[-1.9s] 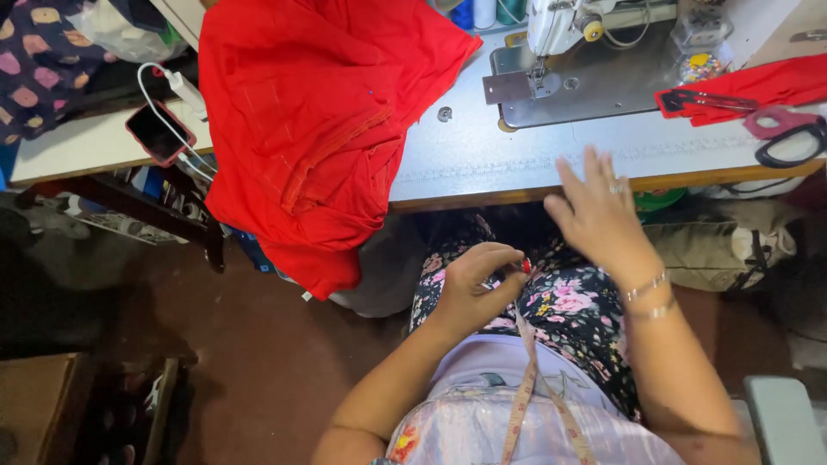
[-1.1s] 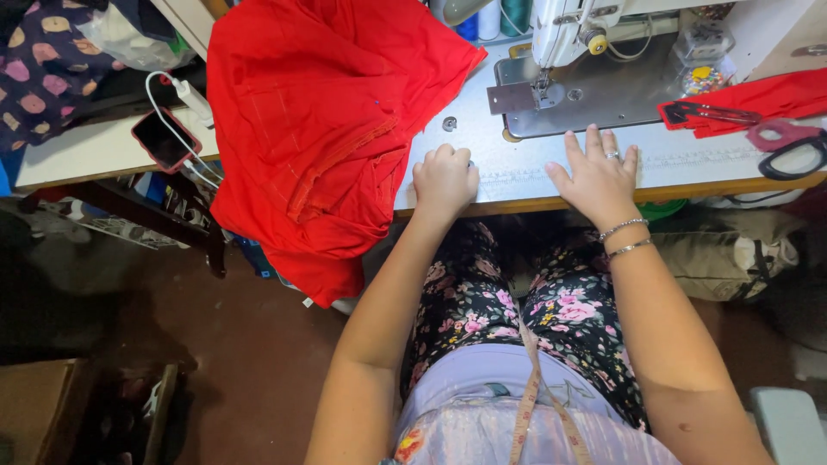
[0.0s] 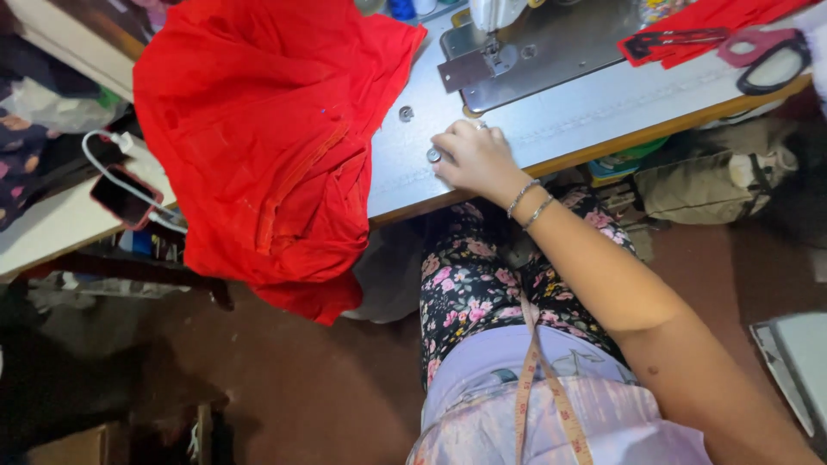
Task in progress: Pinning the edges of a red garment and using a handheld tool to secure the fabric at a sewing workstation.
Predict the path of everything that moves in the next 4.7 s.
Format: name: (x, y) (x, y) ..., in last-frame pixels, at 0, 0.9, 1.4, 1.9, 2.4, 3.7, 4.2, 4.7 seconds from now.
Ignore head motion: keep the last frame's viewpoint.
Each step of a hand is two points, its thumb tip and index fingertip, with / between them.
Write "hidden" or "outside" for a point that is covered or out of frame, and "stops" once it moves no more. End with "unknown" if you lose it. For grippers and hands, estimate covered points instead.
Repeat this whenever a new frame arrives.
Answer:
small metal bobbin with red thread: (434, 155) (441, 146) (470, 260) (472, 270) (473, 280) (529, 330) (537, 345) (532, 339)
left hand: (389, 288)/(370, 267) (442, 282)/(415, 241) (467, 239)/(455, 211) (493, 236)/(491, 226) (492, 239)/(489, 223) (525, 284)/(526, 271) (527, 294)/(529, 284) (527, 287)/(528, 277)
right hand: (435, 167)/(433, 146) (438, 152)/(438, 137) (488, 227)/(485, 211) (498, 248)/(494, 240) (519, 246)/(508, 241) (530, 237)/(527, 240) (543, 245)/(540, 251) (544, 291)/(546, 299)

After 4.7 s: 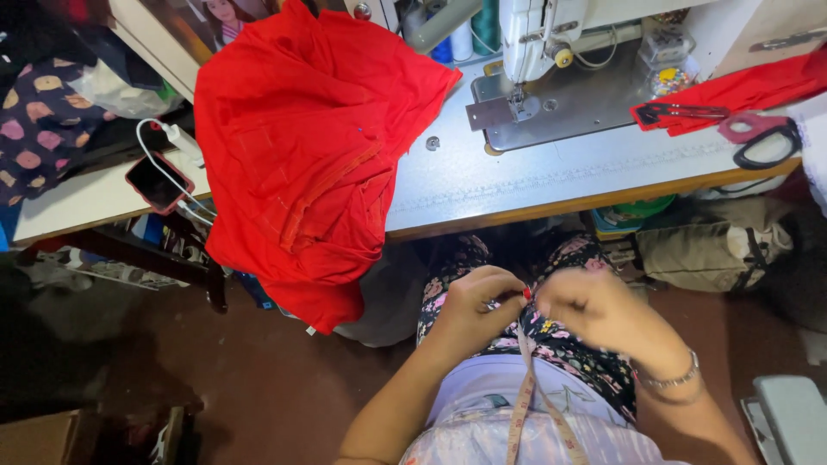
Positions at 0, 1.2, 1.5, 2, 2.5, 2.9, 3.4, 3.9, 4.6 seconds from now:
small metal bobbin with red thread: (527, 293) (526, 294) (533, 312) (526, 286) (528, 288) (529, 285) (532, 294) (534, 305) (527, 287)
left hand: (522, 298)/(525, 288) (521, 300)/(526, 291) (531, 315)/(534, 305) (521, 292)/(524, 283) (523, 291)/(526, 283) (524, 288)/(526, 280) (531, 297)/(533, 288) (534, 307)/(536, 298) (526, 292)/(526, 284)
right hand: (538, 306)/(539, 315) (543, 312)/(542, 317) (544, 275)/(542, 282) (533, 311)/(538, 320) (533, 315)/(537, 317) (540, 319)/(541, 330) (540, 303)/(525, 299) (537, 278)/(535, 282) (534, 322)/(531, 323)

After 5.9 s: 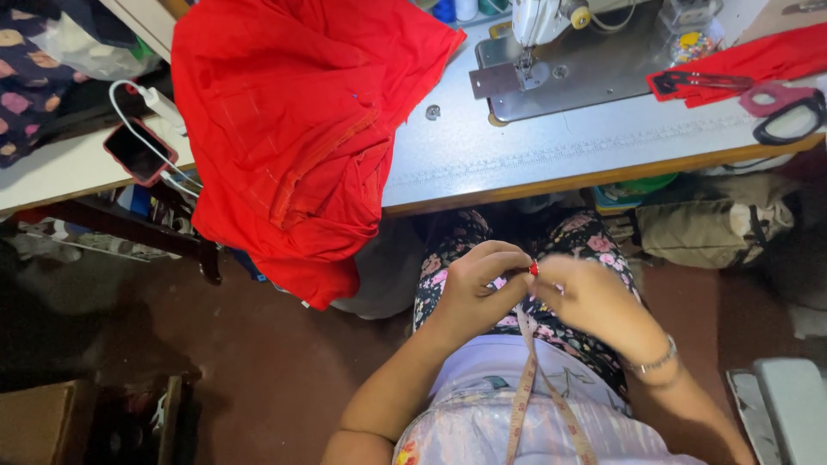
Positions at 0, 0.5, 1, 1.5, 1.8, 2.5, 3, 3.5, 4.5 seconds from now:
small metal bobbin with red thread: (534, 269) (539, 280) (534, 272) (529, 264) (536, 269) (601, 256) (570, 249) (582, 234) (575, 308)
left hand: (533, 274)/(532, 264) (539, 284)/(540, 275) (531, 276)/(532, 266) (525, 271)/(513, 238) (533, 276)/(516, 228) (583, 293)/(597, 289) (568, 290)/(558, 300) (573, 282)/(574, 288) (558, 277)/(553, 288)
right hand: (536, 290)/(533, 291) (537, 260)/(534, 264) (552, 243)/(540, 228) (549, 311)/(534, 266) (544, 280)/(537, 264) (597, 266)/(608, 247) (575, 256)/(577, 254) (584, 242)/(592, 231) (580, 317)/(577, 307)

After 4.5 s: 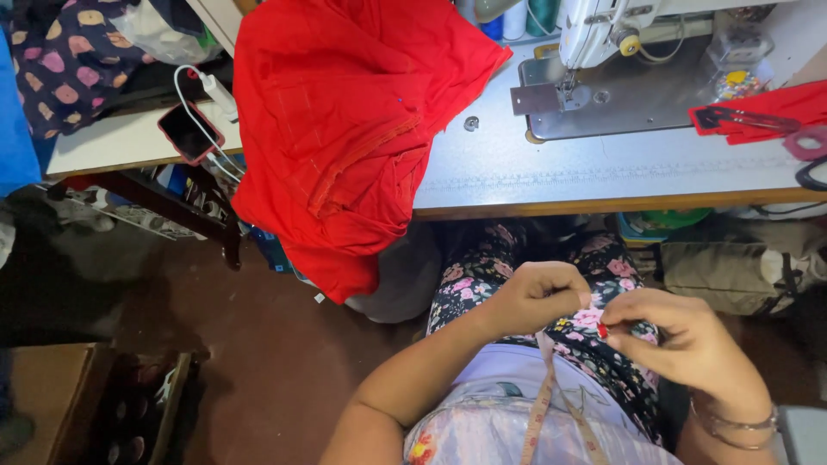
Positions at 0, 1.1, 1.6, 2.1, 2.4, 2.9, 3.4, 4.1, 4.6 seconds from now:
small metal bobbin with red thread: (603, 331) (633, 324) (629, 329) (612, 352) (608, 295) (613, 301) (626, 328) (621, 159) (555, 98)
left hand: (589, 297)/(583, 308) (596, 313)/(599, 321) (595, 329)/(590, 337) (590, 314)/(585, 327) (598, 336)/(597, 351) (596, 334)/(593, 347) (600, 314)/(588, 327) (578, 226)/(574, 235) (551, 107)/(558, 83)
right hand: (608, 340)/(606, 330) (633, 334)/(633, 312) (629, 339)/(631, 319) (618, 361)/(611, 352) (616, 306)/(619, 299) (616, 311)/(618, 296) (629, 337)/(627, 321) (621, 166)/(631, 148) (558, 102)/(555, 93)

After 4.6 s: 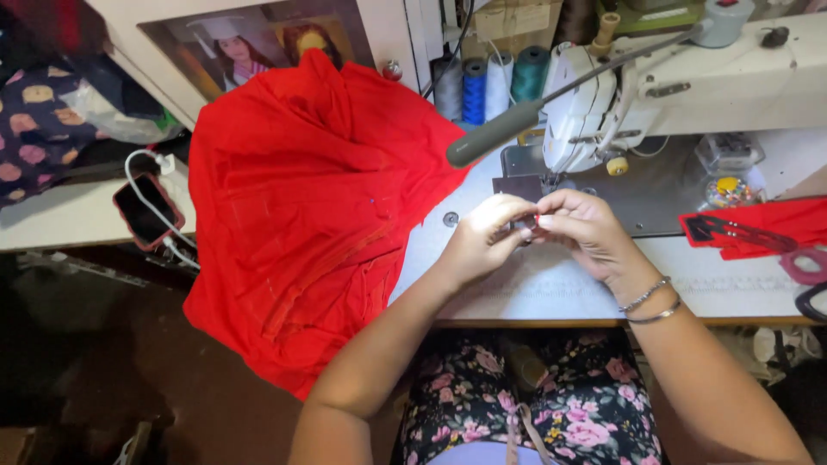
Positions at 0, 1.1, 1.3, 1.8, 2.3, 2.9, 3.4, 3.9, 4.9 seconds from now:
small metal bobbin with red thread: (536, 217) hidden hidden hidden hidden (493, 209) hidden hidden hidden
left hand: (532, 230)/(539, 207) (484, 186)/(480, 169) (476, 178)/(478, 164) (483, 185)/(486, 176) (493, 194)/(487, 183) (493, 217)/(492, 203) (505, 202)/(497, 185) (480, 196)/(482, 194) (486, 191)/(484, 187)
right hand: (540, 218)/(536, 207) (510, 192)/(498, 201) (507, 206)/(499, 213) (488, 198)/(491, 207) (495, 213)/(486, 212) (509, 199)/(507, 207) (502, 210)/(498, 219) (506, 214)/(509, 227) (504, 223)/(516, 239)

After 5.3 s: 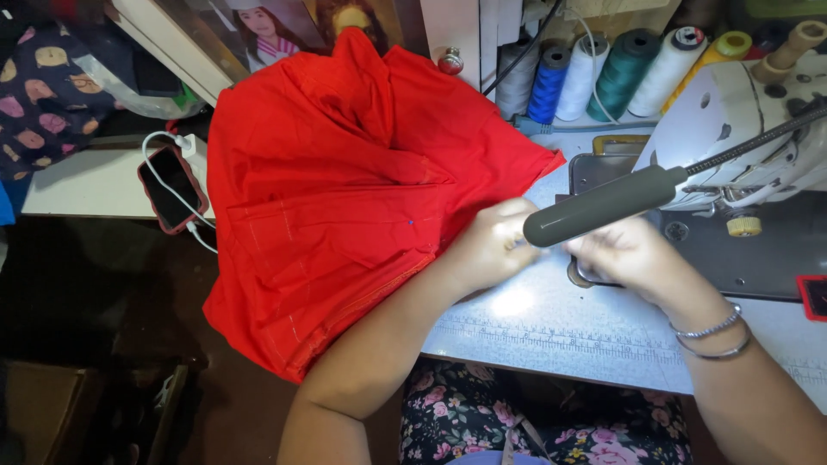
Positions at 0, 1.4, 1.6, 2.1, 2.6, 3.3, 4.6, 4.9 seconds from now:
left hand: (542, 244)/(549, 236) (544, 234)/(549, 230) (561, 254)/(562, 246) (564, 267)/(562, 255) (566, 254)/(562, 236) (549, 238)/(553, 237) (527, 219)/(543, 225) (557, 237)/(556, 231)
right hand: (565, 241)/(565, 254) (554, 260)/(553, 273) (564, 229)/(561, 240) (563, 235)/(552, 240) (554, 237)/(549, 251) (570, 226)/(575, 255) (560, 259)/(546, 256) (553, 233)/(563, 270)

